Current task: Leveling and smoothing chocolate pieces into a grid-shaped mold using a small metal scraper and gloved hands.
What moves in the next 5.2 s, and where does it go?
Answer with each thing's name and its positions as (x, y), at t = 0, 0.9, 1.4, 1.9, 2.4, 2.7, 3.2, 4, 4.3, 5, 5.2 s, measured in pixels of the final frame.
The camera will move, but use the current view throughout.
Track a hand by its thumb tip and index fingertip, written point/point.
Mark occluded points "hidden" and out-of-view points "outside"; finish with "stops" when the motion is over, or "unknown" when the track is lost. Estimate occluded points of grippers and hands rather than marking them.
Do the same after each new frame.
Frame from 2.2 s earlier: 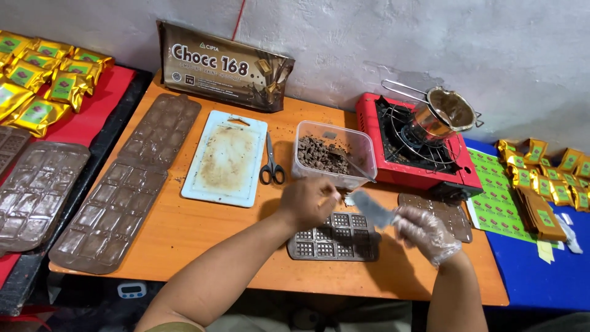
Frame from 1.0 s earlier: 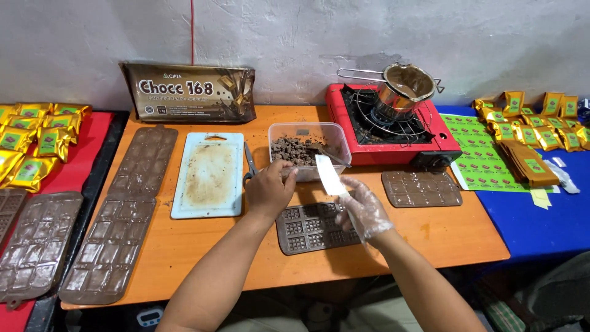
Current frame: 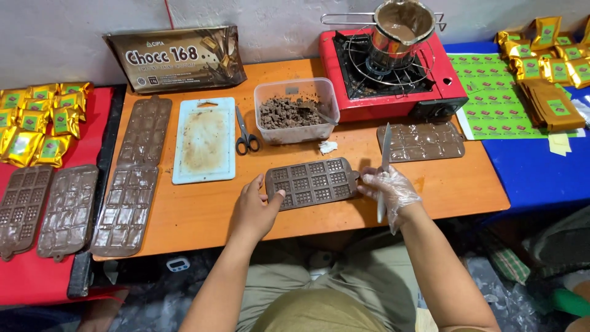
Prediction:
metal scraper with white handle: (384, 167) (371, 171) (386, 155) (360, 81) (353, 97) (388, 99) (388, 176) (355, 180) (347, 172) (323, 165) (321, 164)
brown waffle-pattern silicone mold: (311, 184) (319, 191) (327, 182) (304, 94) (302, 102) (310, 106) (321, 187) (319, 181) stops
left hand: (284, 197)/(261, 178) (288, 197)/(273, 176) (280, 170)/(276, 151) (250, 89)/(256, 85) (258, 95)/(259, 100) (258, 87)/(253, 95) (279, 181)/(271, 163) (320, 208)/(309, 181) (320, 205)/(310, 179) stops
right hand: (363, 178)/(376, 174) (363, 193)/(371, 186) (373, 187)/(382, 176) (349, 85)/(353, 82) (366, 99)/(360, 97) (370, 103)/(376, 103) (363, 196)/(382, 194) (351, 187)/(354, 181) (349, 178)/(354, 172) (324, 163)/(343, 168) (320, 164)/(339, 169)

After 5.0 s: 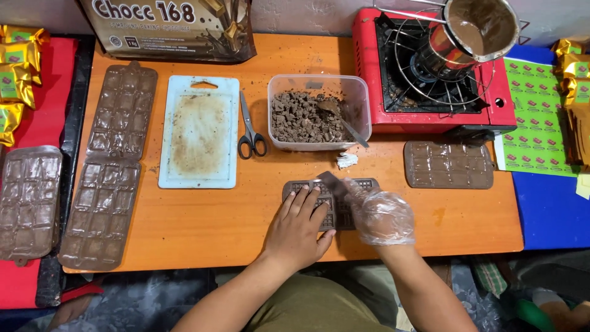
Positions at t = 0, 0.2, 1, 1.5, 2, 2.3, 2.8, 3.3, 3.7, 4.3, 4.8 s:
metal scraper with white handle: (342, 193) (340, 192) (358, 213) (366, 215) (358, 217) (359, 212) (382, 223) (377, 197) (369, 201) (370, 217) (368, 223)
left hand: (331, 233)/(325, 206) (330, 233)/(325, 205) (331, 232)/(325, 206) (331, 234)/(326, 206) (330, 236)/(322, 202) (330, 236)/(321, 201) (329, 236)/(323, 198) (349, 233)/(336, 190) stops
right hand: (345, 193)/(364, 199) (339, 193)/(359, 199) (360, 218)/(359, 202) (382, 226)/(392, 211) (368, 229)/(374, 215) (372, 219)/(364, 203) (392, 229)/(388, 216) (375, 195)/(388, 199) (373, 203)/(386, 203) (381, 228)/(376, 213) (376, 234)/(372, 217)

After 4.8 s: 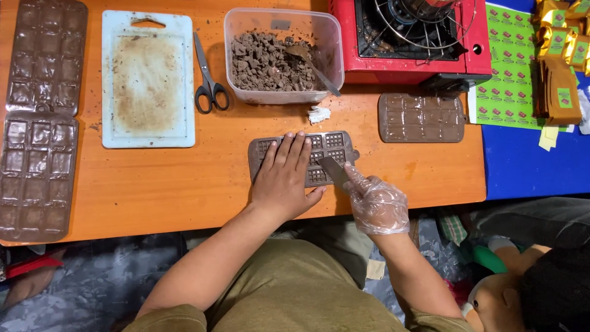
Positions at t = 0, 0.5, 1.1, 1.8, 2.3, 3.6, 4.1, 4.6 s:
metal scraper with white handle: (342, 179) (357, 167) (370, 148) (370, 150) (374, 151) (380, 164) (380, 162) (369, 157)
left hand: (321, 191)/(306, 144) (322, 189)/(308, 143) (346, 183)/(335, 139) (347, 182)/(335, 140) (347, 182)/(335, 140) (345, 182)/(335, 139) (345, 183)/(334, 139) (344, 186)/(326, 126)
right hand: (351, 190)/(347, 173) (365, 175)/(362, 154) (378, 144)/(373, 139) (378, 148)/(375, 145) (377, 147)/(379, 146) (373, 162)/(385, 169) (374, 162)/(384, 169) (371, 162)/(379, 167)

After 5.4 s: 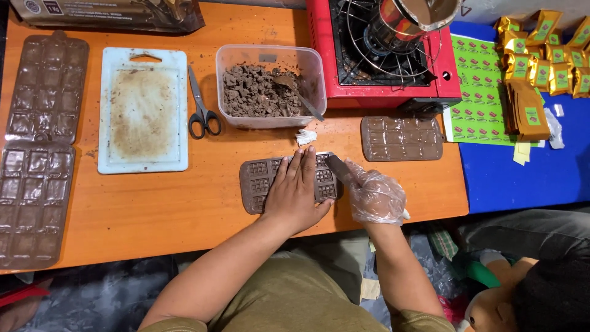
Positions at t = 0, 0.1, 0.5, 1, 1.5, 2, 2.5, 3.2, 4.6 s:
metal scraper with white handle: (347, 176) (342, 183) (348, 188) (341, 189) (343, 187) (334, 190) (331, 189) (334, 188) (355, 189)
left hand: (329, 203)/(311, 150) (329, 204)/(312, 150) (329, 203)/(312, 151) (330, 203)/(312, 151) (329, 204)/(311, 150) (320, 206)/(308, 147) (319, 205)/(306, 146) (317, 210)/(305, 150) (302, 208)/(287, 163)
right hand: (351, 179)/(350, 169) (351, 180)/(350, 169) (355, 192)/(351, 179) (347, 194)/(344, 181) (345, 193)/(342, 181) (338, 194)/(336, 180) (337, 193)/(333, 180) (339, 193)/(339, 185) (358, 192)/(357, 178)

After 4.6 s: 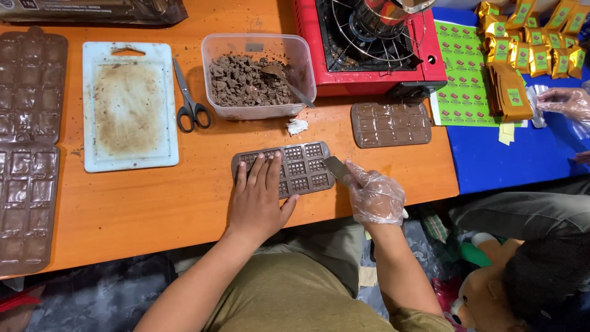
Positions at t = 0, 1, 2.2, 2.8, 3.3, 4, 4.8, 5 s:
metal scraper with white handle: (347, 177) (314, 159) (307, 140) (272, 119) (336, 194) (347, 187) (339, 186) (340, 180)
left hand: (295, 198)/(277, 153) (234, 115)/(225, 87) (226, 110)/(225, 105) (226, 110)/(226, 100) (229, 117)/(217, 93) (315, 202)/(316, 172) (314, 195)/(313, 170) (314, 195)/(312, 169)
right hand: (350, 180)/(348, 166) (311, 181)/(307, 133) (333, 161)/(311, 142) (272, 139)/(271, 125) (340, 210)/(344, 188) (351, 194)/(356, 173) (338, 195)/(343, 172) (340, 188)/(345, 166)

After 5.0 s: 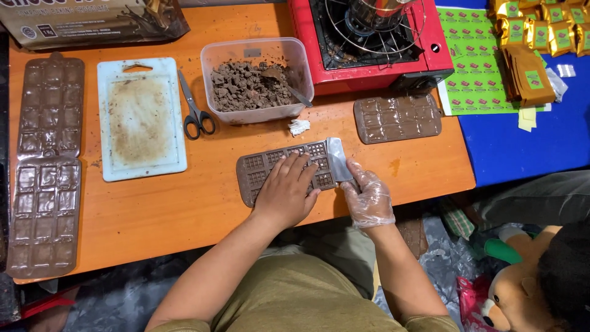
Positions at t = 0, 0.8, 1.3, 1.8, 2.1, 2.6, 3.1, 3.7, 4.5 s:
metal scraper with white handle: (343, 176) (340, 175) (341, 171) (340, 172) (336, 174) (342, 187) (336, 183) (366, 162) (350, 165)
brown waffle-pattern silicone mold: (288, 172) (288, 172) (288, 172) (288, 172) (288, 172) (288, 172) (288, 172) (289, 176) (287, 186)
left hand: (316, 193)/(313, 167) (316, 192)/(314, 167) (315, 193)/(313, 167) (315, 193)/(311, 155) (315, 194)/(311, 153) (308, 195)/(310, 152) (310, 195)/(311, 154) (242, 193)/(223, 170) (242, 199)/(244, 174)
right hand: (343, 185)/(347, 162) (341, 182)/(345, 159) (343, 180)/(347, 157) (340, 180)/(346, 157) (338, 181)/(345, 158) (343, 196)/(351, 174) (337, 190)/(345, 170) (355, 162)/(352, 157) (338, 169)/(343, 167)

